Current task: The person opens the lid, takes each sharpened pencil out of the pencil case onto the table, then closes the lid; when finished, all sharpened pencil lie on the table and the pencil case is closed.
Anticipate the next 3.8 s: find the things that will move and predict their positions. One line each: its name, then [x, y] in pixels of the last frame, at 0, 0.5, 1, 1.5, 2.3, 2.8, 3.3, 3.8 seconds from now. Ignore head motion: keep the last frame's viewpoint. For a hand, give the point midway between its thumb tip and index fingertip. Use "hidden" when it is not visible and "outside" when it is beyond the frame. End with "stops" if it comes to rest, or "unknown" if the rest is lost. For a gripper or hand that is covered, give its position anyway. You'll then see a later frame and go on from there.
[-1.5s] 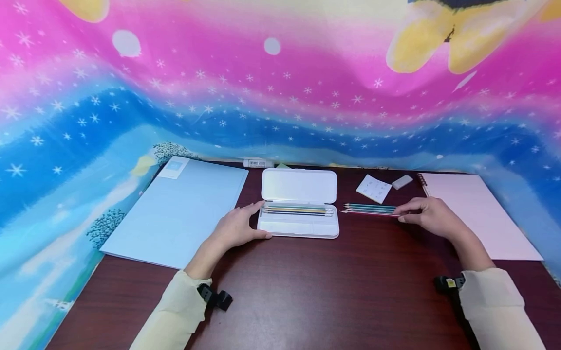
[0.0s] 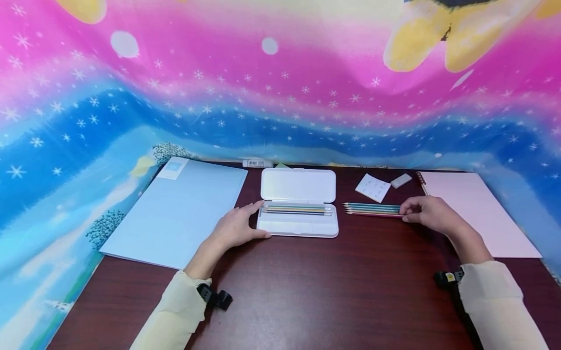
dark blue pencil: [296, 213] [296, 213] [296, 213] [296, 213] [298, 212] [298, 217] [309, 210] [327, 206]
right hand: [397, 216] [397, 213] [369, 204] [324, 212] [313, 220] [314, 217] [326, 209] [342, 206]

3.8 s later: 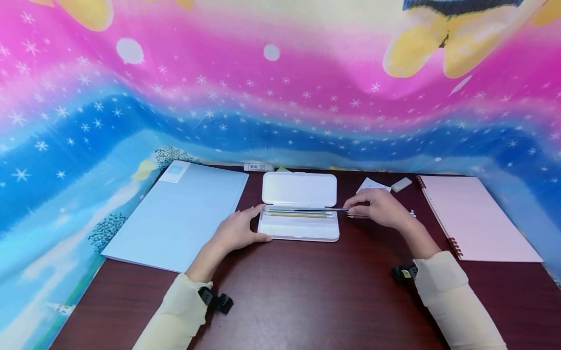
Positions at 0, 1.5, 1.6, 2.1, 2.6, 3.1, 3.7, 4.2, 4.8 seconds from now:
dark blue pencil: [328, 209] [379, 216] [380, 217] [383, 219] stops
right hand: [343, 210] [395, 217] [396, 218] [399, 220] [401, 218] [380, 205] [323, 210] [309, 218] [311, 223]

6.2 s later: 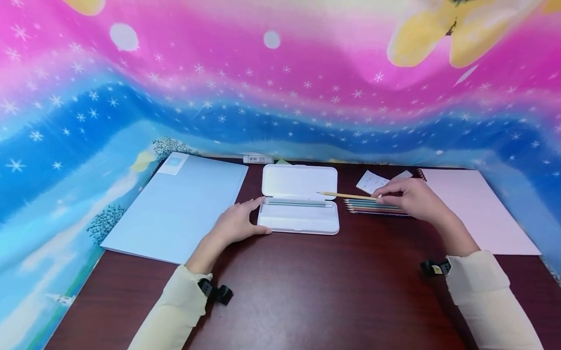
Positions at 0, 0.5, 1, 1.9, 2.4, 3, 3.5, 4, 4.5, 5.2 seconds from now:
yellow pencil: [356, 196] [365, 201] [376, 207] [381, 212] [384, 216] stops
right hand: [369, 198] [381, 203] [389, 208] [394, 212] [396, 215] [397, 215] [388, 209] [326, 204] [310, 213] [318, 208]

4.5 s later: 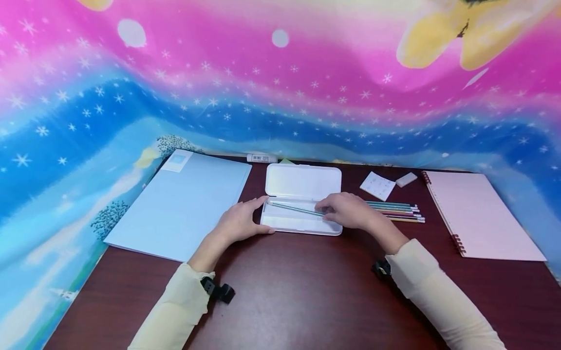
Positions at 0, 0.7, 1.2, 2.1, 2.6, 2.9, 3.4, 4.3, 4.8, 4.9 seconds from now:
teal green pencil: [302, 210] [311, 207] [334, 201] [378, 204] [392, 211] [394, 217] [393, 222] [394, 223] [403, 231] [403, 231]
right hand: [314, 214] [322, 209] [347, 203] [390, 205] [405, 214] [407, 218] [403, 221] [404, 219] [372, 185] [358, 180]

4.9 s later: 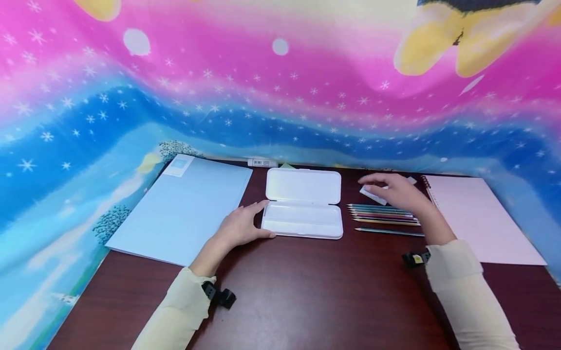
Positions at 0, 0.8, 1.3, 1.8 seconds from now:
right hand: [358, 184] [327, 186] [324, 226] [317, 220]

